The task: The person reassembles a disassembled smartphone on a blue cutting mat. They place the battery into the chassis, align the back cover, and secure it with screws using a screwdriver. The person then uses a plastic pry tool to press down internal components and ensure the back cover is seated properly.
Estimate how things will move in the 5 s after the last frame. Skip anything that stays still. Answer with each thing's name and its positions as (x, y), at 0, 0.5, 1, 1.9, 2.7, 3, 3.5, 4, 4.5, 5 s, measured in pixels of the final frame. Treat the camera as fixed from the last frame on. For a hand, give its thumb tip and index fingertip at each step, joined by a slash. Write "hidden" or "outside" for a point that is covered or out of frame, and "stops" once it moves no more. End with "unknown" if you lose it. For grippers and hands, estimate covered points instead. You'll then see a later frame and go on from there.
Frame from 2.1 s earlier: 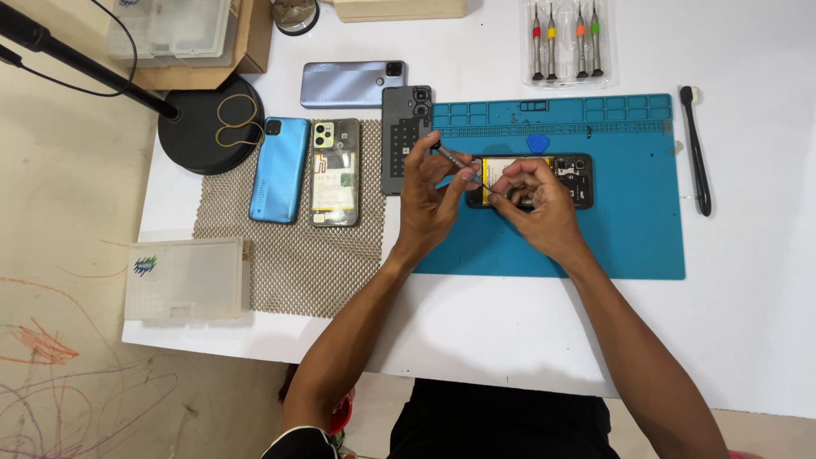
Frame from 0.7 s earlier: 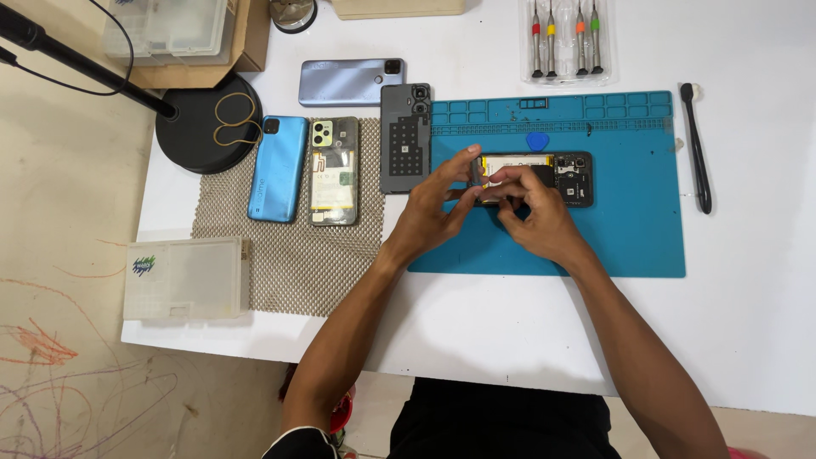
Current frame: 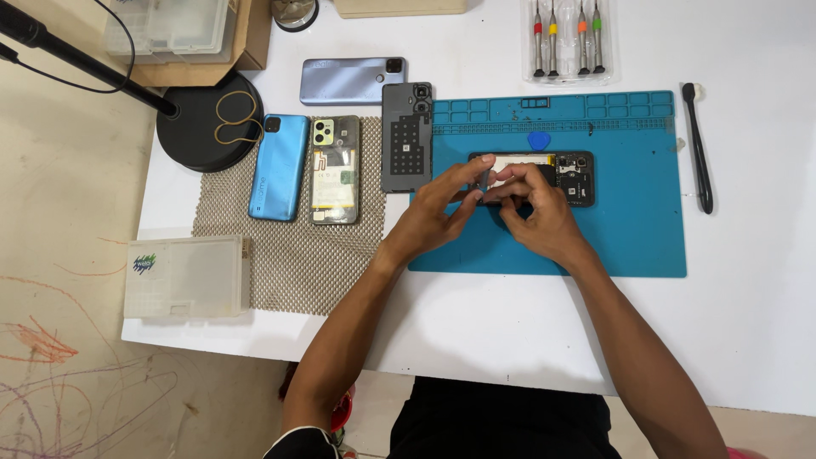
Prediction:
precision screwdriver with blue collar: (486, 177) (488, 180) (484, 180) (490, 180) (490, 182) (484, 180) (482, 177) (477, 170) (433, 146) (432, 148)
left hand: (481, 199)/(492, 155) (490, 204)/(493, 166) (475, 195)/(484, 168) (491, 197)/(495, 164) (487, 199)/(493, 170) (488, 198)/(490, 163) (487, 199)/(488, 161) (482, 193)/(477, 150) (444, 155)/(408, 114) (441, 156)/(403, 116)
right hand: (503, 205)/(504, 175) (502, 207)/(505, 165) (501, 210)/(506, 158) (481, 209)/(498, 146) (478, 201)/(492, 155) (505, 179)/(506, 153) (525, 102)/(528, 101) (520, 108)/(532, 106) (507, 138)/(509, 129) (484, 161)/(486, 144)

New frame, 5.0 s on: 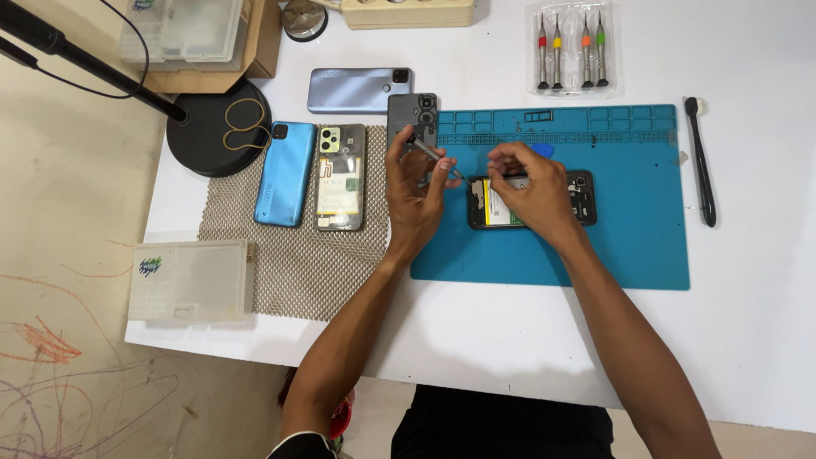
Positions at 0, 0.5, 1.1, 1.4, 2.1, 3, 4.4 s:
precision screwdriver with blue collar: (437, 158) (434, 155) (445, 158) (447, 159) (466, 162) (484, 159) (478, 157)
left hand: (446, 166)/(410, 126) (444, 164)/(406, 128) (456, 169)/(423, 132) (458, 170)/(426, 132) (470, 177)/(460, 141) (494, 181)/(492, 139) (488, 176)/(486, 134)
right hand: (488, 171)/(490, 155) (484, 179)/(488, 160) (477, 188)/(492, 157) (478, 188)/(493, 156) (487, 184)/(491, 155) (505, 188)/(499, 143) (508, 168)/(515, 135)

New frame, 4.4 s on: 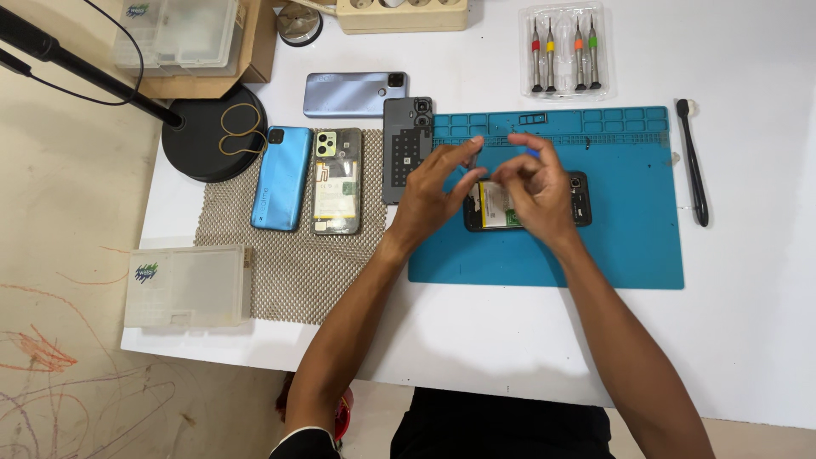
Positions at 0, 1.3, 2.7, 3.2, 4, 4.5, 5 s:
precision screwdriver with blue collar: (473, 158) (470, 154) (461, 156) (463, 159) (462, 156) (479, 169) (482, 179)
left hand: (483, 176)/(481, 135) (475, 177)/(473, 133) (473, 174)/(442, 123) (474, 175)/(435, 122) (474, 178)/(434, 124) (484, 195)/(478, 137) (482, 204)/(488, 152)
right hand: (503, 169)/(510, 135) (519, 130)/(523, 128) (500, 191)/(505, 185) (497, 197)/(507, 173) (501, 193)/(514, 170) (494, 212)/(500, 184) (496, 214)/(494, 183)

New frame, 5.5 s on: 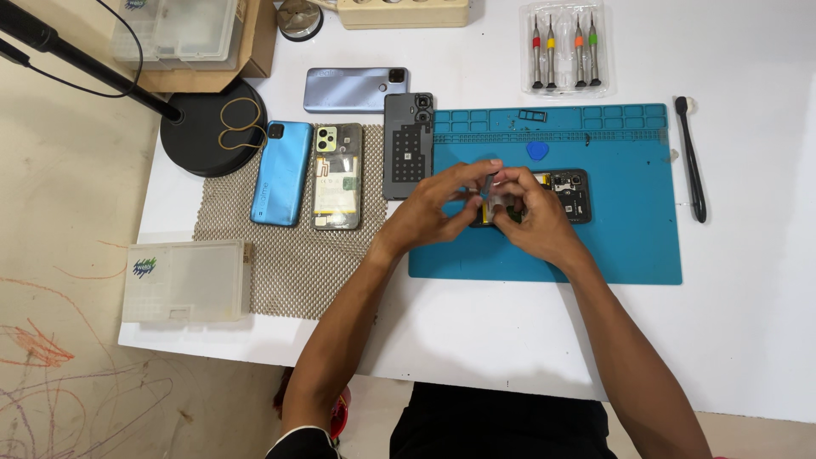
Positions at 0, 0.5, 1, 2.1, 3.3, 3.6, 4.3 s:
right hand: (496, 215)/(498, 180) (478, 211)/(495, 159) (483, 203)/(490, 155) (483, 201)/(492, 159) (529, 130)/(539, 129) (522, 131)/(539, 127) (522, 122)/(537, 119)

